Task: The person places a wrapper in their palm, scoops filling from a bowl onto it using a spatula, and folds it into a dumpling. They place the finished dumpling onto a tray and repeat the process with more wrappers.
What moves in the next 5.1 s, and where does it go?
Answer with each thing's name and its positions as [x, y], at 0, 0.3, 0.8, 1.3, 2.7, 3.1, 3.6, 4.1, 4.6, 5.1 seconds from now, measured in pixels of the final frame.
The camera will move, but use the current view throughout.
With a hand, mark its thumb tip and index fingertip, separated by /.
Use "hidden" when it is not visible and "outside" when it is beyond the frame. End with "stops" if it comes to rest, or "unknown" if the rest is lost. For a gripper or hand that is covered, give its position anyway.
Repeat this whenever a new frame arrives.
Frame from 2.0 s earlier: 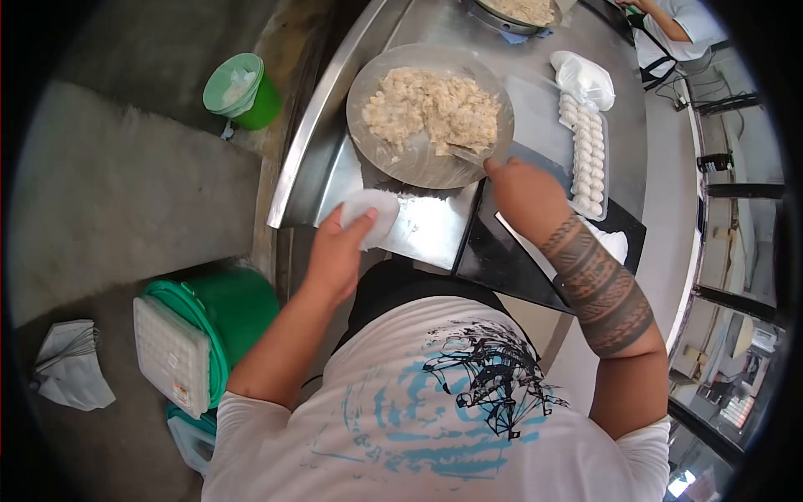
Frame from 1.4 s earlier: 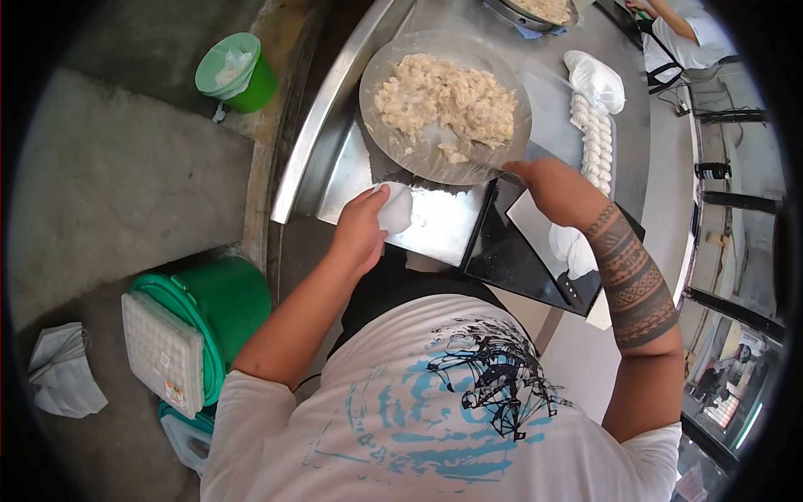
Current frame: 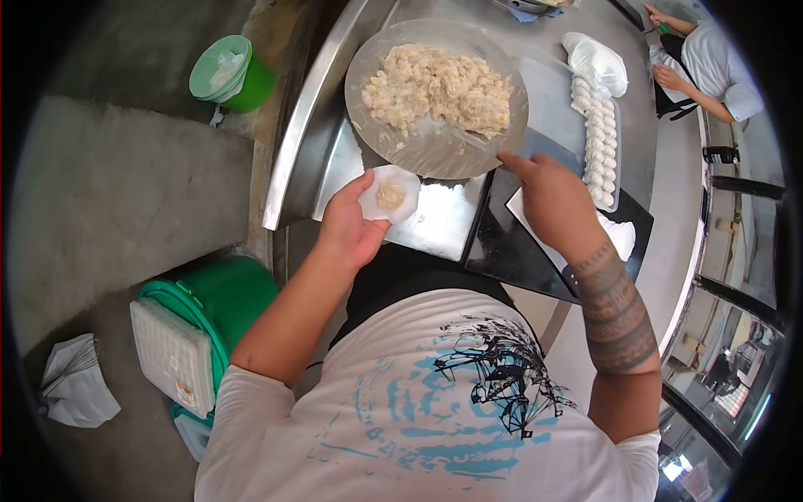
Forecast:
metal spatula: [478, 143] [466, 144] [455, 178] [439, 205] [523, 170] stops
white dumpling wrapper: [390, 195] [393, 204] [401, 196] [396, 195] [558, 298] [599, 432] [563, 475] [546, 480] [546, 471] [575, 429]
left hand: [370, 170]/[392, 169] [376, 180]/[395, 179] [382, 171]/[400, 170] [364, 169]/[403, 166] [561, 341]/[574, 274] [587, 457]/[611, 399] [554, 493]/[575, 463] [536, 489]/[552, 473] [538, 477]/[550, 466] [577, 434]/[588, 419]
right hand: [532, 184]/[508, 159] [507, 171]/[485, 150] [521, 204]/[484, 181] [517, 237]/[477, 213] [580, 374]/[612, 326] [605, 447]/[613, 434] [568, 476]/[574, 470] [555, 483]/[560, 480] [557, 475]/[561, 472] [586, 430]/[591, 425]

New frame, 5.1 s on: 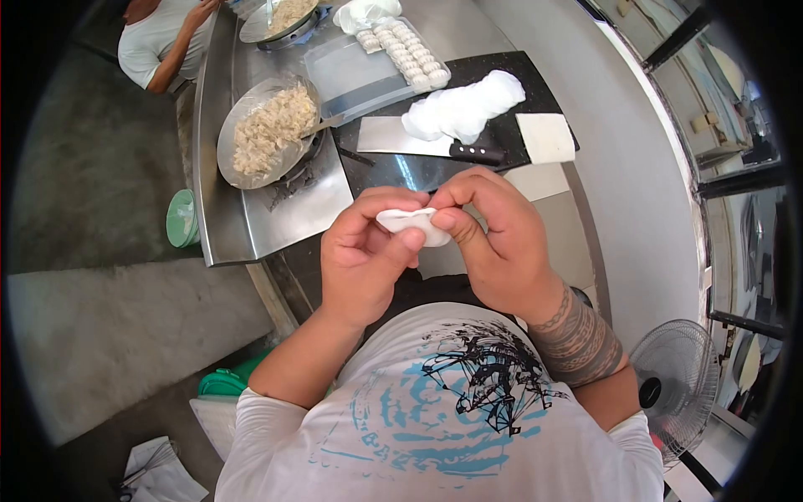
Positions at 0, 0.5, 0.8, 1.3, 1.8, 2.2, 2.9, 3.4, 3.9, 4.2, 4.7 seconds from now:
white dumpling wrapper: [413, 226] [335, 124] [323, 102] [347, 67] [401, 65] [369, 48] stops
left hand: [415, 229]/[411, 202] [323, 121]/[321, 105] [308, 100]/[310, 90] [316, 56]/[333, 52] [395, 60]/[402, 53] [375, 51]/[369, 42] [367, 55]/[347, 30] [406, 111]/[394, 90] [455, 145]/[453, 121] [453, 139]/[452, 119] [452, 118]/[449, 107]
right hand: [438, 219]/[441, 209] [339, 109]/[342, 104] [321, 83]/[325, 80] [349, 53]/[351, 49] [470, 69]/[462, 40] [530, 117]/[528, 98] [527, 115]/[525, 111] [441, 122]/[453, 117] [461, 104]/[459, 99] [478, 103]/[469, 92] [506, 80]/[500, 72]

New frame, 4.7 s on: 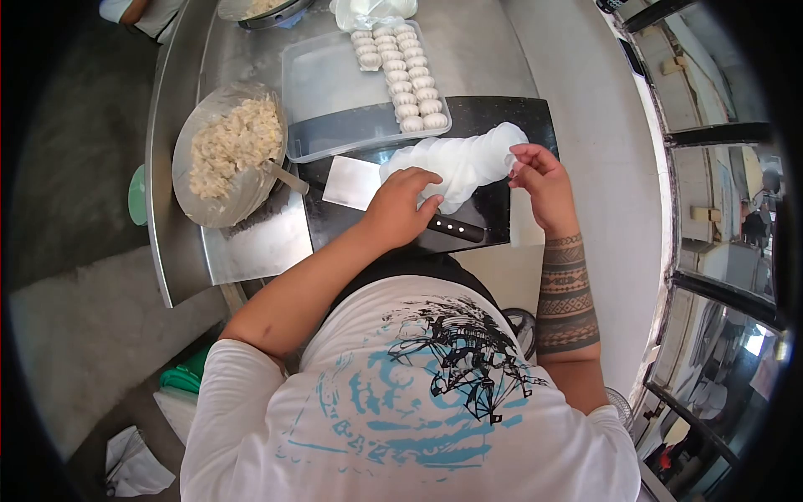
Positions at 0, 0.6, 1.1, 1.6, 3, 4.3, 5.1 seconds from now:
metal spatula: [287, 177] [287, 177] [287, 177] [287, 177] [287, 177] [254, 153] [263, 216]
white dumpling wrapper: hidden [450, 197] [512, 198] [469, 197] [237, 267] [162, 274] [237, 254]
left hand: [437, 199]/[437, 182] [408, 227]/[412, 213] [418, 221]/[420, 196] [458, 186]/[463, 175] [231, 259]/[230, 252] [152, 268]/[161, 251] [217, 243]/[236, 233]
right hand: [516, 164]/[513, 149] [460, 196]/[456, 186] [513, 184]/[508, 178] [495, 176]/[483, 163] [253, 240]/[254, 247] [259, 164]/[259, 160] [272, 215]/[254, 212]

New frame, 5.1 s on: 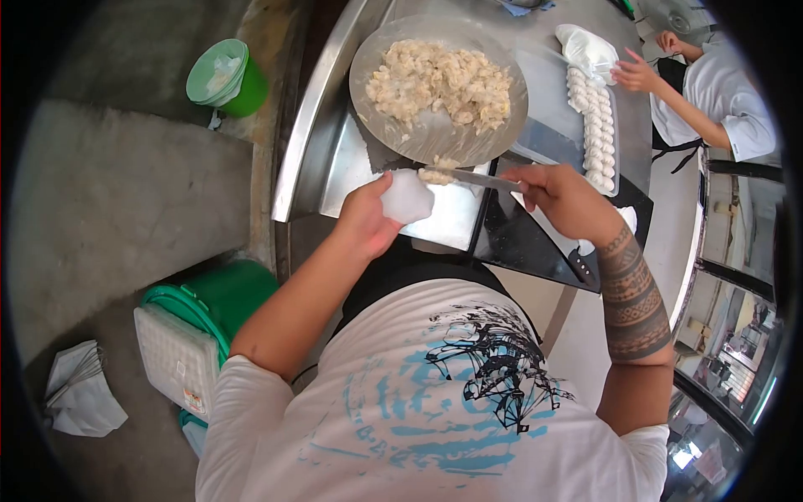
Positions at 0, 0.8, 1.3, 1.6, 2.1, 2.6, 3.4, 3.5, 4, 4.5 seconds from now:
metal spatula: [477, 179] [504, 153] [476, 160] [472, 180] [470, 168] [483, 148] [525, 173] stops
white dumpling wrapper: [405, 197] [416, 172] [413, 170] [414, 167] [401, 166] [392, 172] [568, 409] [562, 437] [564, 485] [561, 486]
left hand: [388, 172]/[411, 174] [385, 140]/[421, 138] [379, 135]/[420, 136] [380, 131]/[425, 132] [361, 131]/[409, 130] [350, 142]/[395, 137] [555, 432]/[575, 385] [552, 444]/[574, 402] [549, 494]/[581, 465] [550, 494]/[575, 479]
right hand: [533, 197]/[503, 177] [547, 208]/[529, 175] [548, 224]/[521, 191] [545, 237]/[519, 202] [550, 217]/[528, 189] [525, 185]/[506, 162] [569, 419]/[578, 413] [559, 459]/[582, 442] [565, 490]/[572, 483] [567, 484]/[570, 479]

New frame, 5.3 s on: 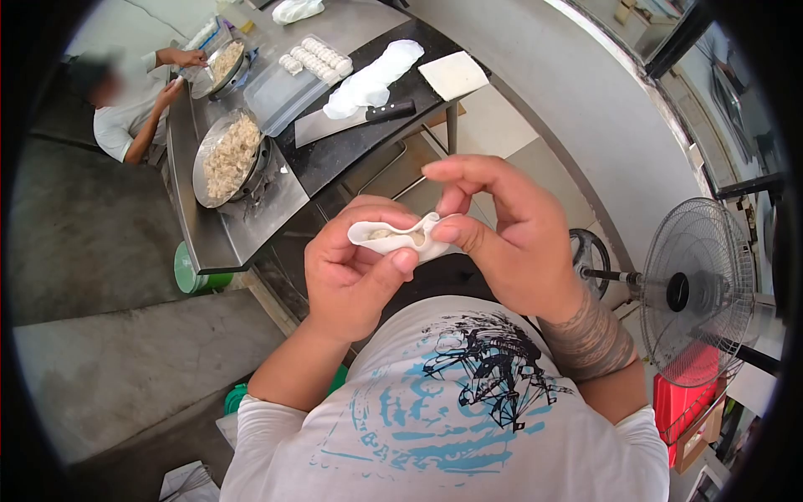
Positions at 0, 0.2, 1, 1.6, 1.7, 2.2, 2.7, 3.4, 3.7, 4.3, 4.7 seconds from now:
white dumpling wrapper: [401, 236] [399, 240] [388, 264] [376, 273] [372, 270] [320, 235] [272, 169] [272, 128] [270, 90] [298, 69] [299, 73]
left hand: [413, 266]/[404, 227] [408, 255]/[391, 211] [383, 280]/[371, 246] [364, 279]/[354, 256] [360, 280]/[352, 258] [302, 251]/[300, 226] [244, 173]/[265, 153] [252, 130]/[265, 117] [272, 91]/[266, 80] [301, 72]/[289, 59] [270, 86]/[256, 75]
right hand: [438, 222]/[440, 214] [435, 236]/[434, 226] [403, 252]/[403, 242] [385, 267]/[385, 256] [375, 264]/[378, 255] [319, 224]/[320, 217] [269, 172]/[269, 160] [286, 133]/[308, 139] [339, 104]/[359, 111] [428, 97]/[437, 101] [418, 90]/[423, 91]

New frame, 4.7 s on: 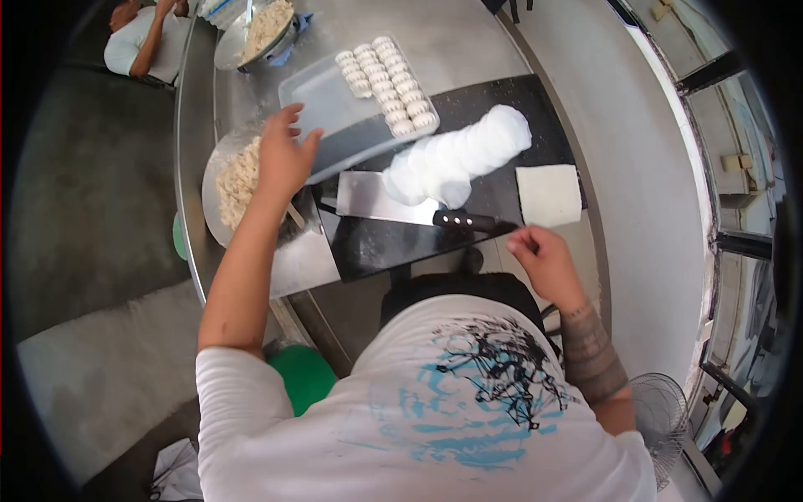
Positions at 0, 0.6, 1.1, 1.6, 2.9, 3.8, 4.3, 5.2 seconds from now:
metal spatula: [295, 215] [295, 215] [295, 215] [295, 215] [267, 206] [260, 252] [256, 208] [251, 265]
white dumpling wrapper: [452, 191] [452, 191] [451, 189] [385, 256] [284, 309] [278, 262] [271, 270] [265, 270]
left hand: [318, 134]/[300, 107] [362, 297]/[349, 277] [361, 287]/[351, 268] [338, 282]/[349, 265] [248, 319]/[250, 307] [239, 264]/[254, 254] [235, 268]/[249, 259] [223, 275]/[240, 260]
right hand: [512, 246]/[515, 245] [437, 174]/[425, 170] [439, 179]/[436, 175] [339, 256]/[343, 252] [286, 209]/[284, 201] [274, 247]/[269, 243] [275, 210]/[266, 203] [281, 266]/[253, 264]

